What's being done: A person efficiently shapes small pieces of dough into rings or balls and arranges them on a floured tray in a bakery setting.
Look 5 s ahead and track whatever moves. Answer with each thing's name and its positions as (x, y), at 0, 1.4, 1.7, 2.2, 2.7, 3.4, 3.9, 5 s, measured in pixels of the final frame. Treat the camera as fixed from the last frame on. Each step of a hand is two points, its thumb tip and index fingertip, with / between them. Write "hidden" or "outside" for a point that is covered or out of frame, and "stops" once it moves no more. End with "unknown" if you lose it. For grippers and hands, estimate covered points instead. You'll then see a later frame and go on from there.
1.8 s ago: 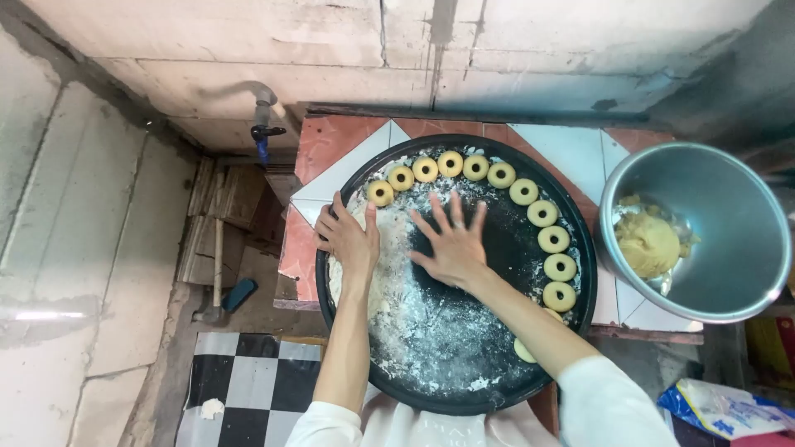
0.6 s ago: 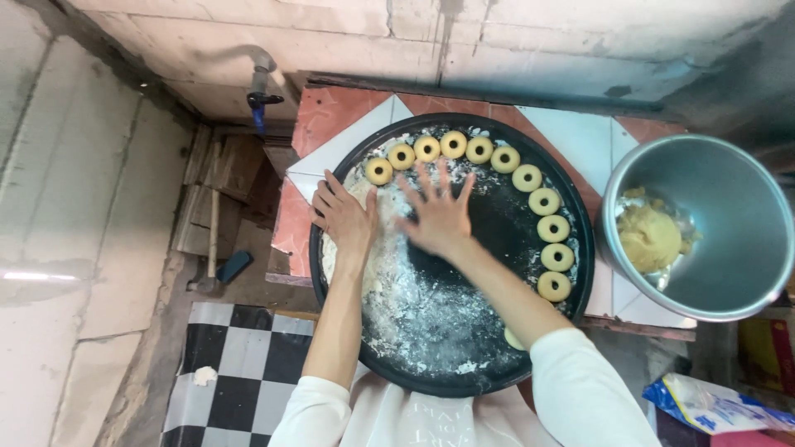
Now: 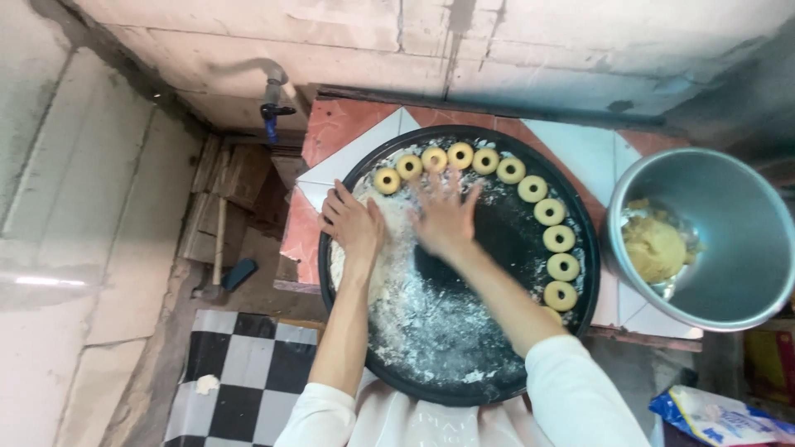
left hand: (371, 204)/(335, 184) (378, 205)/(339, 184) (381, 205)/(341, 180) (381, 204)/(341, 178) (383, 203)/(343, 179) (376, 188)/(343, 177) (370, 187)/(348, 176) (401, 200)/(367, 173)
right hand: (404, 211)/(411, 179) (483, 206)/(477, 195) (431, 233)/(425, 235) (413, 247)/(419, 218) (439, 248)/(445, 210) (404, 268)/(398, 232) (435, 247)/(439, 231) (537, 228)/(542, 230)

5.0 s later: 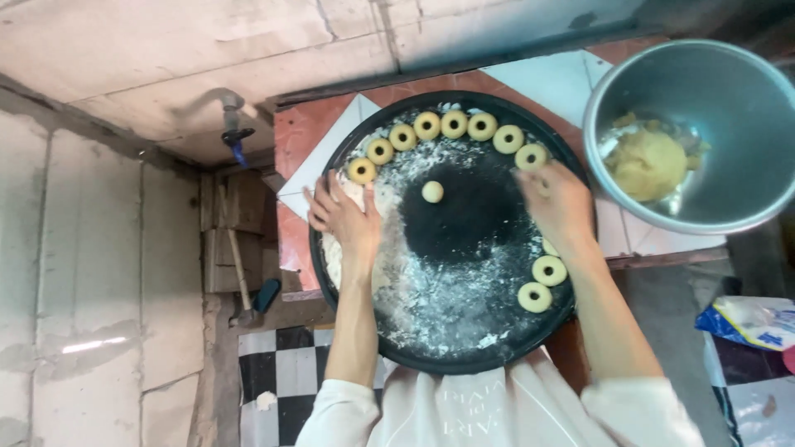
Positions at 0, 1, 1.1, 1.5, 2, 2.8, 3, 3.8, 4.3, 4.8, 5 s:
small yellow dough ball: (432, 191) (446, 213) (448, 215) (453, 223) hidden hidden hidden hidden hidden hidden hidden
left hand: (372, 188)/(331, 172) (497, 194)/(475, 164) (475, 182)/(444, 148) (543, 232)/(521, 178) (541, 250)/(517, 190) (496, 183)/(461, 142) (455, 226)/(449, 185) (537, 201)/(513, 160) (548, 236)/(530, 186) (528, 246)/(509, 200) (504, 196)/(474, 156)
right hand: (510, 179)/(518, 179) (583, 221)/(596, 204) stops

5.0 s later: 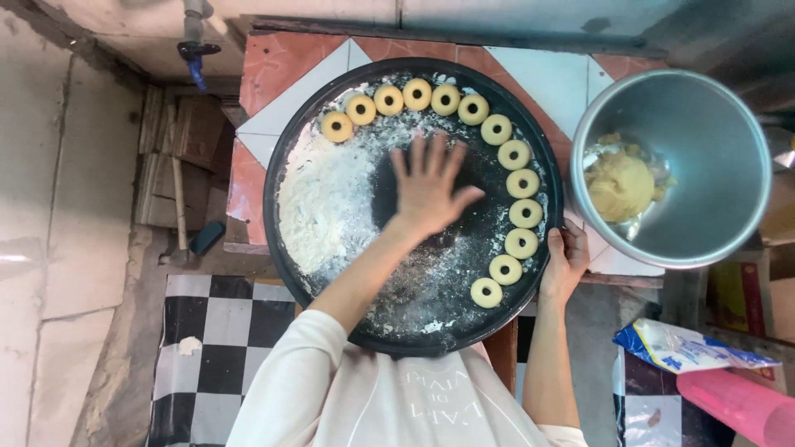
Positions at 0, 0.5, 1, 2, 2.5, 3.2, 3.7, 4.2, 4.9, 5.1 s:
left hand: (485, 188)/(464, 140) (500, 199)/(486, 145) (487, 190)/(481, 152) (443, 207)/(446, 160) (425, 200)/(431, 155) (490, 214)/(490, 173) (454, 219)/(465, 173) (426, 213)/(434, 165) (496, 247)/(485, 187) (509, 197)/(490, 144)

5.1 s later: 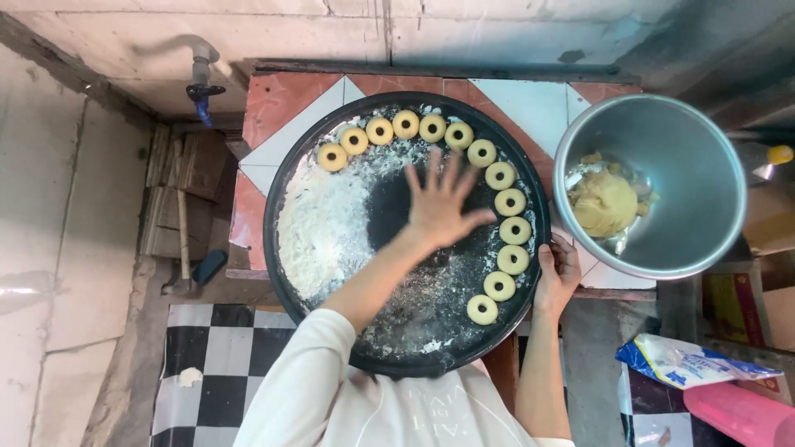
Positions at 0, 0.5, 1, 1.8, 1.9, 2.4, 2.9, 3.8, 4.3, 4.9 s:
left hand: (499, 214)/(479, 165) (500, 234)/(488, 185) (484, 256)/(466, 196) (481, 197)/(457, 153) (442, 192)/(413, 144) (472, 190)/(444, 145) (507, 217)/(485, 172) (415, 208)/(405, 171) (424, 185)/(406, 150) (422, 179)/(401, 140)

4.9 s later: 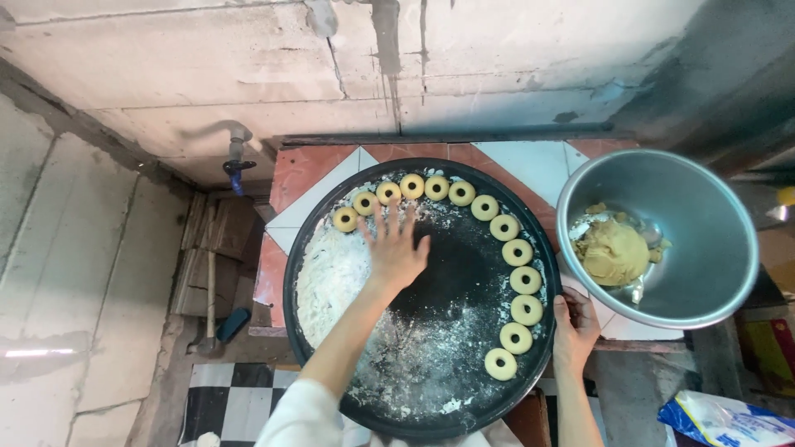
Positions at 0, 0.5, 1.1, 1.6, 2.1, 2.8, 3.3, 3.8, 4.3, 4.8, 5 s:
left hand: (431, 235)/(410, 200) (461, 243)/(442, 203) (444, 239)/(429, 207) (479, 255)/(472, 219) (488, 283)/(486, 250) (461, 252)/(455, 220) (476, 276)/(464, 233) (455, 297)/(457, 258) (423, 274)/(405, 235) (439, 255)/(425, 220) (418, 283)/(417, 249)
right hand: (559, 297)/(563, 289) (561, 297)/(564, 291) (558, 294)/(566, 288) (556, 295)/(564, 288) (554, 294)/(564, 288) (557, 295)/(565, 289) (554, 294)/(563, 289) (552, 293)/(560, 286) (552, 298)/(559, 283) (455, 270)/(452, 238) (478, 285)/(476, 255)

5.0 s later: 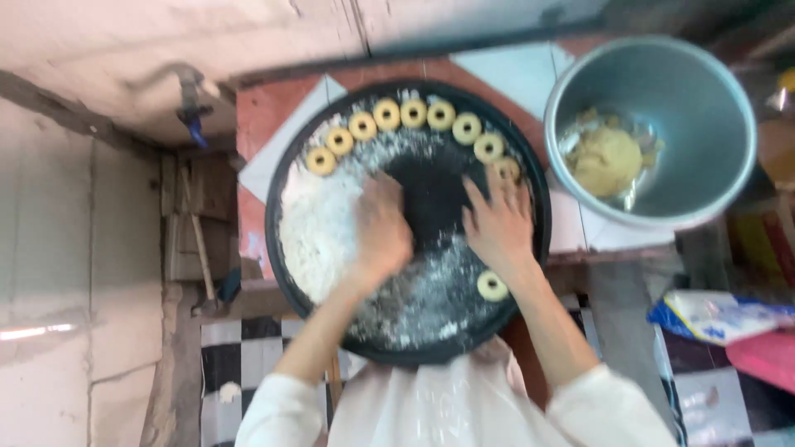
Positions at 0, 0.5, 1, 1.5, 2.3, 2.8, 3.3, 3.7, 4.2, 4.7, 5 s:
left hand: (406, 214)/(401, 179) (404, 180)/(386, 144) (433, 161)/(411, 124) (476, 166)/(457, 128) (418, 166)/(403, 136) (475, 175)/(455, 135) (490, 212)/(476, 171) (423, 228)/(419, 188) (429, 200)/(399, 157) (307, 251)/(270, 230) (314, 250)/(275, 230)
right hand: (468, 209)/(463, 177) (546, 218)/(558, 194) (546, 215)/(556, 199) (548, 215)/(555, 201) (546, 218)/(553, 204) (545, 217)/(551, 206) (548, 216)/(552, 205) (546, 216)/(551, 205) (541, 222)/(550, 207) (331, 234)/(323, 203) (371, 240)/(373, 202)

